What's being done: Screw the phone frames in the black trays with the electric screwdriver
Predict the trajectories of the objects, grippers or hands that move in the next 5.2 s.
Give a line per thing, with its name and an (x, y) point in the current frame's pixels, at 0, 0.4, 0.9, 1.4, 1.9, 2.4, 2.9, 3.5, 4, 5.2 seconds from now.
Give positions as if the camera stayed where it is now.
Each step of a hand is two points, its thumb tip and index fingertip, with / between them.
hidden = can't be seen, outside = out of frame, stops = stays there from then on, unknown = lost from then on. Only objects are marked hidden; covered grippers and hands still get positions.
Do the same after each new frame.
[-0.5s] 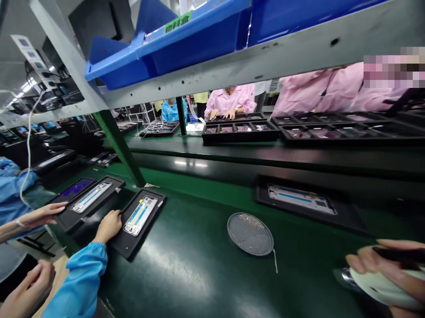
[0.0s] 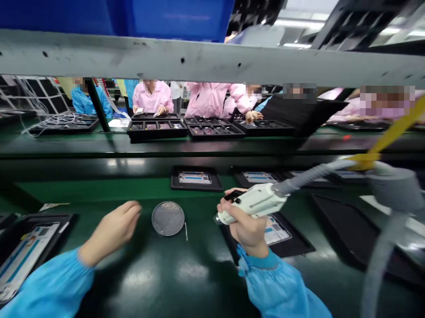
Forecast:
white electric screwdriver: (252, 203) (269, 194) (306, 198) (245, 198) (328, 223) (300, 224) (297, 227) (321, 232) (353, 262) (344, 264)
black tray: (196, 179) (194, 178) (171, 205) outside (295, 298) stops
silver phone frame with blue strips: (195, 178) (194, 177) (168, 204) outside (297, 291) stops
left hand: (136, 217)/(138, 212) (179, 187)/(177, 184) (123, 240)/(127, 234) outside (319, 309)/(297, 285) (314, 301)/(295, 283) (309, 293)/(296, 282) (315, 301)/(296, 281) stops
right hand: (223, 202)/(229, 193) (242, 192)/(246, 191) (261, 194)/(271, 193) (217, 200)/(225, 192) (311, 225)/(305, 217) (278, 230)/(279, 224) (275, 232)/(277, 227) (298, 236)/(296, 227) (327, 267)/(323, 257) (316, 270)/(315, 264)

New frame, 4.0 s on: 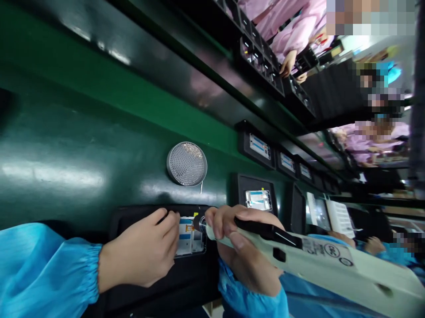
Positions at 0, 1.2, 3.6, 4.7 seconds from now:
white electric screwdriver: (312, 261) (279, 252) outside outside
silver phone frame with blue strips: (176, 236) (176, 236) (187, 267) (187, 267)
left hand: (179, 256)/(180, 230) (177, 258)/(176, 232) (180, 298)/(201, 273) (183, 299)/(208, 271)
right hand: (232, 235)/(243, 217) (209, 230)/(214, 221) (341, 191)/(366, 186) (358, 193)/(384, 191)

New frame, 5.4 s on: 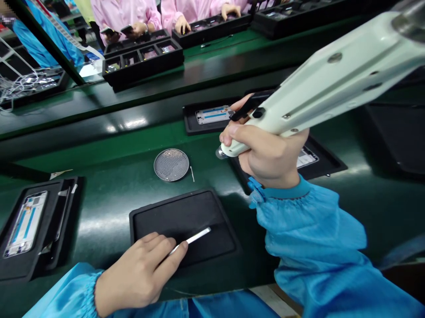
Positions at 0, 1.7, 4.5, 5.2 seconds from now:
white electric screwdriver: (322, 87) hidden (251, 122) (259, 113)
black tray: (183, 231) (183, 231) (35, 234) (69, 195)
silver phone frame with blue strips: (183, 244) (174, 244) (13, 238) (20, 220)
black tray: (212, 116) (212, 116) (212, 116) (170, 124)
silver phone frame with blue strips: (214, 115) (214, 115) (214, 115) (170, 123)
left hand: (169, 259)/(187, 244) (169, 238)/(184, 229) (18, 220)/(25, 223) (160, 146)/(157, 140)

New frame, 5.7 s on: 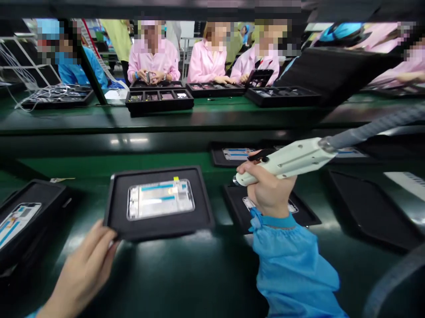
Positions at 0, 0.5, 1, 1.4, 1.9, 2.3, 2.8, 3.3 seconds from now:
white electric screwdriver: (286, 162) (234, 170) (178, 169) (173, 171) (177, 172) (181, 211) (174, 216) (171, 218)
black tray: (159, 202) (166, 262) (166, 257) stops
silver phone frame with blue strips: (160, 199) (167, 258) (168, 254) stops
left hand: (113, 242)/(119, 229) (158, 296)/(154, 278) (177, 282)/(175, 257) (174, 270)/(177, 258) (178, 283)/(177, 257) (175, 280)/(175, 254) (176, 285)/(177, 257) (176, 284)/(177, 257)
right hand: (245, 161)/(254, 158) (203, 174)/(210, 166) (160, 179)/(163, 173) (158, 180)/(161, 174) (164, 181)/(164, 172) (171, 223)/(167, 209) (166, 226)/(162, 213) (165, 227)/(159, 214)

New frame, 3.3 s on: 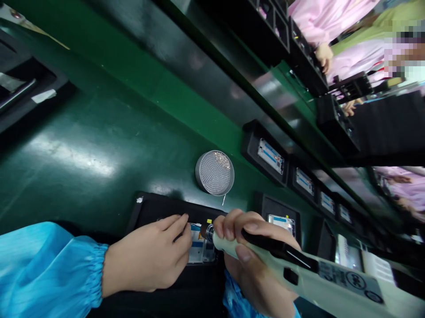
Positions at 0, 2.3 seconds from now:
silver phone frame with blue strips: (187, 243) outside
left hand: (179, 267)/(188, 241) (192, 307)/(206, 286)
right hand: (235, 242)/(250, 229) outside

